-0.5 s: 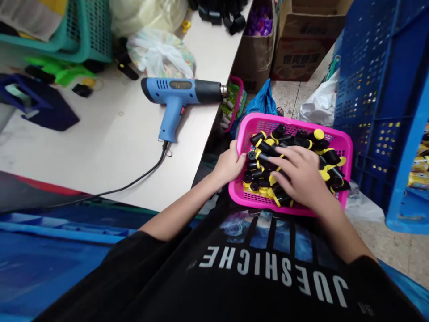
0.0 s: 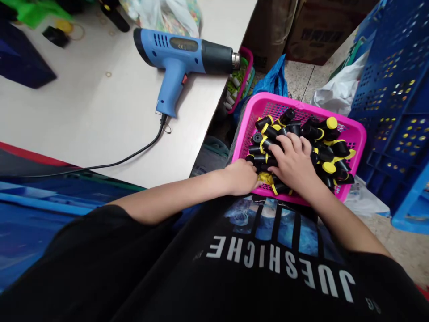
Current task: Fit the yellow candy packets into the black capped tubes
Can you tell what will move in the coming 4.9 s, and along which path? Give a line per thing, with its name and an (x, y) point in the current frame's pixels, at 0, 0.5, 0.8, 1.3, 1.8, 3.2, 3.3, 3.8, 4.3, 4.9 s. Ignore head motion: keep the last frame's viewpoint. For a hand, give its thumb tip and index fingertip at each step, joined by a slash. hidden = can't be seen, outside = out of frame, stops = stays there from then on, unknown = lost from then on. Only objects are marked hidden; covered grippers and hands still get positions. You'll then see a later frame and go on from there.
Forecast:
black tube with yellow cap: hidden (292, 137) (306, 145) (307, 140) (312, 139) (290, 154) (290, 155) (249, 105) (268, 113) (268, 113)
yellow candy packet: (265, 178) (264, 178) (272, 148) (288, 132) (285, 136) (284, 153) (284, 154) (245, 106) (266, 113) (266, 113)
black tube with yellow cap: hidden hidden hidden hidden hidden hidden hidden hidden (299, 136) (324, 107)
left hand: (259, 184)/(251, 183) (254, 178)/(257, 182) (278, 142)/(273, 130) (293, 135)/(290, 120) (287, 132)/(285, 132) (304, 173)/(300, 149) (304, 174)/(301, 150) (269, 118)/(263, 94) (249, 178)/(249, 185) (264, 150)/(255, 146)
right hand: (272, 165)/(269, 147) (278, 163)/(271, 155) (304, 148)/(296, 134) (295, 136)/(294, 148) (316, 146)/(319, 130) (309, 149)/(290, 137) (307, 150)/(289, 141) (276, 123)/(280, 118) (288, 143)/(298, 131) (334, 102)/(323, 102)

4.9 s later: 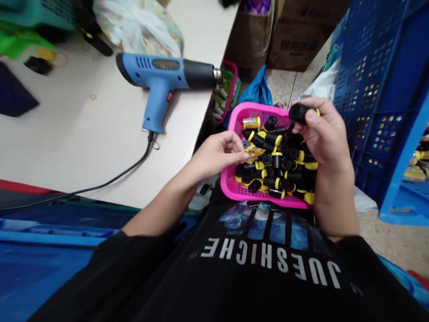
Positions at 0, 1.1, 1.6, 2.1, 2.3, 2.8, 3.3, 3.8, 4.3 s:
black tube with yellow cap: (302, 114) (308, 155) (303, 152) (301, 152) (293, 155) (284, 160) (293, 147) (247, 145) (243, 142)
yellow candy packet: (254, 152) (282, 153) (282, 152) (291, 149) (284, 154) (280, 160) (289, 147) (245, 146) (243, 142)
black tube with yellow cap: hidden hidden hidden hidden hidden hidden hidden (299, 180) (303, 170)
left hand: (251, 158)/(243, 155) (278, 149)/(278, 142) (276, 148)/(279, 141) (282, 152)/(285, 143) (289, 164)/(287, 146) (292, 173)/(291, 152) (301, 162)/(298, 139) (264, 155)/(258, 139) (248, 200)/(246, 195)
right hand: (309, 109)/(300, 109) (311, 156)/(307, 145) (300, 156)/(312, 147) (297, 152)/(311, 145) (294, 167)/(305, 142) (297, 153)/(276, 149) (306, 141)/(284, 130) (285, 184)/(288, 175) (294, 179)/(302, 160)

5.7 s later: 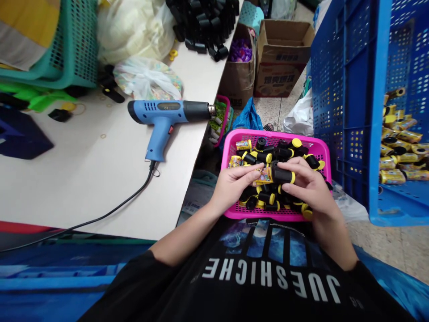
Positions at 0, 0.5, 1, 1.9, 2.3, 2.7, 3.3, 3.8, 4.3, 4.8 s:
black tube with yellow cap: (283, 174) (269, 182) (266, 179) (246, 162) stops
yellow candy packet: (263, 175) (264, 182) (262, 178) (245, 163) stops
black tube with yellow cap: hidden hidden hidden hidden (276, 173) (299, 170) (286, 178) (282, 174) (278, 172) (278, 172)
yellow candy packet: hidden hidden hidden (250, 202) (255, 174) (260, 176) (259, 169) (258, 169) (260, 168) (263, 172)
left hand: (262, 173)/(263, 165) (268, 182)/(269, 174) (269, 178)/(271, 169) (246, 198)/(245, 201) (252, 173)/(250, 166) (253, 176)/(253, 174) (255, 169)/(248, 171) (262, 171)/(257, 155) (260, 169)/(264, 163) (256, 172)/(263, 158)
right hand: (282, 187)/(280, 167) (282, 183)/(276, 161) (290, 171)/(272, 168) (275, 179)/(271, 174) (264, 178)/(265, 169) (300, 160)/(293, 166) (267, 180)/(273, 183) (271, 175)/(275, 169) (276, 181)/(276, 164) (279, 171)/(280, 163)

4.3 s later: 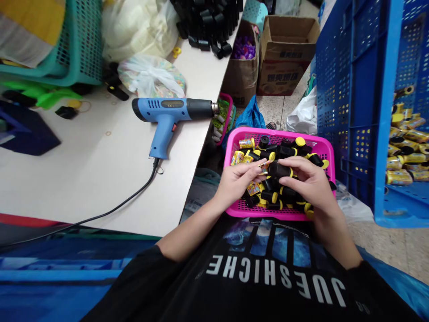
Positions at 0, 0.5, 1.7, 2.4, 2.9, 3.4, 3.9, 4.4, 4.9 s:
black tube with yellow cap: (281, 171) (281, 170) (269, 176) (247, 162) (247, 162) hidden hidden hidden hidden
yellow candy packet: (263, 166) (266, 170) (265, 176) (247, 163) (247, 163) hidden hidden hidden hidden
black tube with yellow cap: hidden hidden hidden hidden (297, 170) (268, 175) (265, 184) (276, 185) (293, 180)
yellow candy packet: hidden hidden hidden hidden hidden (262, 157) (273, 157) (259, 156) (260, 162)
left hand: (263, 168)/(267, 161) (260, 171)/(267, 156) (275, 181)/(275, 168) (249, 190)/(246, 183) (254, 184)/(254, 186) (253, 157)/(256, 152) (268, 156)/(269, 152) (258, 159)/(257, 152) (259, 162)/(256, 150)
right hand: (280, 180)/(279, 162) (283, 170)/(284, 161) (290, 163)/(272, 167) (260, 180)/(261, 171) (289, 175)/(293, 165) (274, 173)/(272, 166) (264, 191)/(262, 176) (266, 182)/(265, 181) (284, 174)/(279, 172)

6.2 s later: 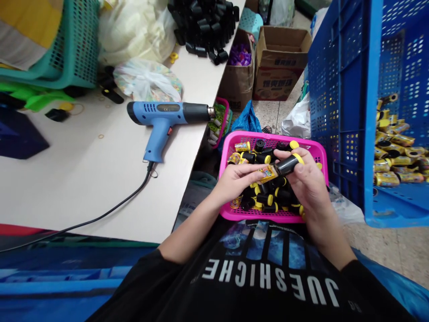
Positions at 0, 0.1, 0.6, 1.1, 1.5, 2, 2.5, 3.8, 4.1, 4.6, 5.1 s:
black tube with yellow cap: (289, 165) (284, 166) (278, 166) (266, 178) (263, 177) (243, 166) (243, 166) hidden hidden hidden hidden
yellow candy packet: (267, 174) (266, 173) (263, 170) (261, 177) (260, 176) (242, 166) (242, 166) hidden hidden hidden hidden
black tube with yellow cap: hidden hidden hidden hidden hidden (267, 191) (276, 187) (281, 173) (287, 165) (279, 167) (265, 176)
yellow candy packet: hidden hidden hidden hidden hidden hidden (259, 205) (261, 168) (262, 168) (262, 167) (259, 176)
left hand: (266, 173)/(269, 166) (266, 173)/(270, 165) (263, 172)/(267, 161) (274, 186)/(274, 172) (268, 180)/(272, 168) (261, 215)/(260, 216) (259, 205)/(257, 208) (262, 169)/(255, 154) (261, 169)/(260, 162) (258, 169)/(260, 161) (270, 183)/(269, 168)
right hand: (295, 163)/(292, 154) (290, 165)/(287, 157) (274, 171)/(281, 162) (278, 171)/(265, 164) (293, 162)/(274, 162) (265, 204)/(262, 197) (275, 193)/(272, 179) (261, 173)/(269, 180) (288, 159)/(283, 158) (280, 173)/(284, 155) (278, 164)/(262, 163)

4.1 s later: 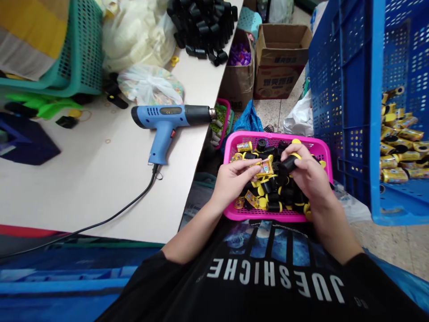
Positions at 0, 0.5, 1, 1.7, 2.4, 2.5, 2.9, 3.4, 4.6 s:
black tube with yellow cap: (290, 164) (281, 165) (267, 176) (268, 178) (265, 183) (263, 181) (245, 188) (245, 188) hidden
yellow candy packet: (264, 167) (264, 166) (261, 176) (264, 178) (262, 182) (259, 180) (244, 189) (244, 188) hidden
black tube with yellow cap: hidden hidden hidden hidden hidden hidden hidden (275, 185) (269, 177)
left hand: (263, 168)/(262, 161) (260, 168)/(262, 160) (272, 182)/(271, 167) (278, 189)/(276, 172) (276, 191)/(274, 175) (270, 187)/(269, 172) (250, 181)/(249, 179) (260, 175)/(258, 156) (269, 185)/(268, 168)
right hand: (290, 157)/(285, 156) (282, 172)/(286, 153) (280, 163)/(264, 162) (282, 168)/(266, 168) (274, 178)/(266, 174) (274, 175)/(264, 171) (253, 202)/(254, 204) (272, 202)/(272, 198) (272, 188)/(272, 168)

